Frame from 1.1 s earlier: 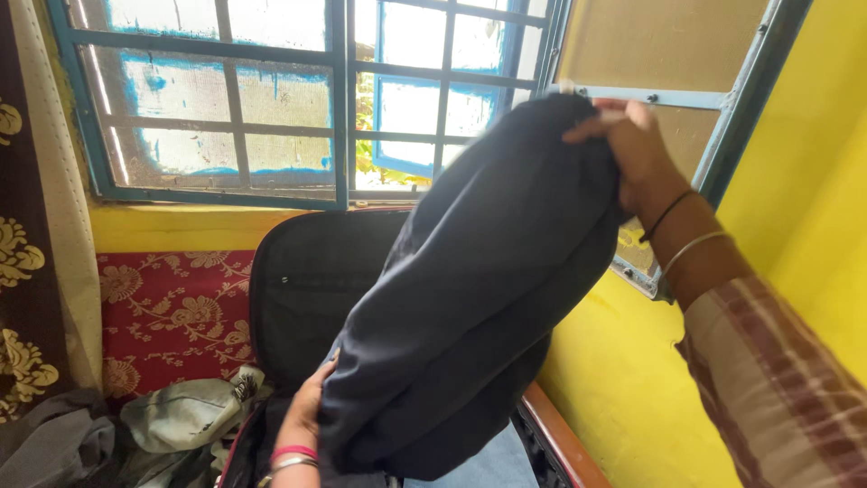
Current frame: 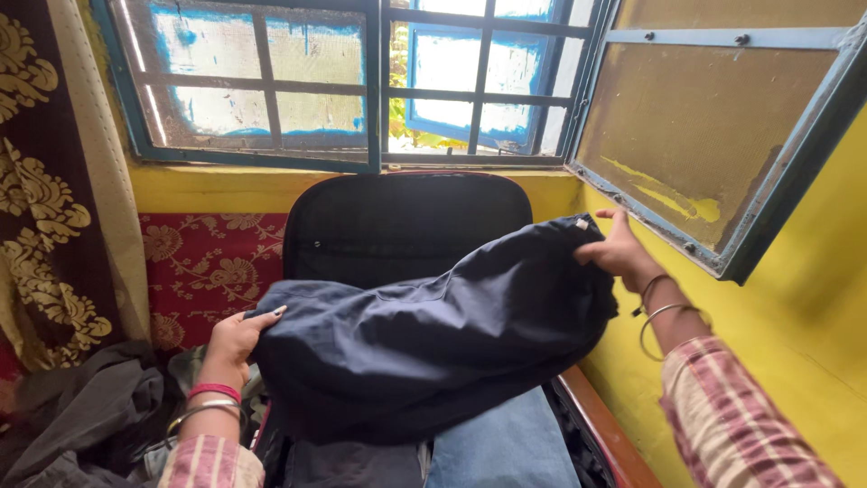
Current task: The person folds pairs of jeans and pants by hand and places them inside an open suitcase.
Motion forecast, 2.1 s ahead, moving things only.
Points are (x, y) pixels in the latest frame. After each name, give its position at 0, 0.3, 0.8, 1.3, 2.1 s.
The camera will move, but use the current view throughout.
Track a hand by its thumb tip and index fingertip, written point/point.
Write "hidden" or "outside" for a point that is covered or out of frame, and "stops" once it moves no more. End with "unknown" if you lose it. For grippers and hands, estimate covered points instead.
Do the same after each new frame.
dark navy pants: (433, 339) (429, 297) (425, 415) (424, 421) (430, 436)
left hand: (280, 311)/(280, 309) (274, 332)/(263, 325) (262, 411)/(255, 425) (433, 408)/(411, 364) (412, 444)/(387, 407)
right hand: (578, 256)/(597, 210) (572, 283)/(599, 239) (563, 375)/(578, 361) (518, 357)/(535, 326) (467, 427)/(470, 395)

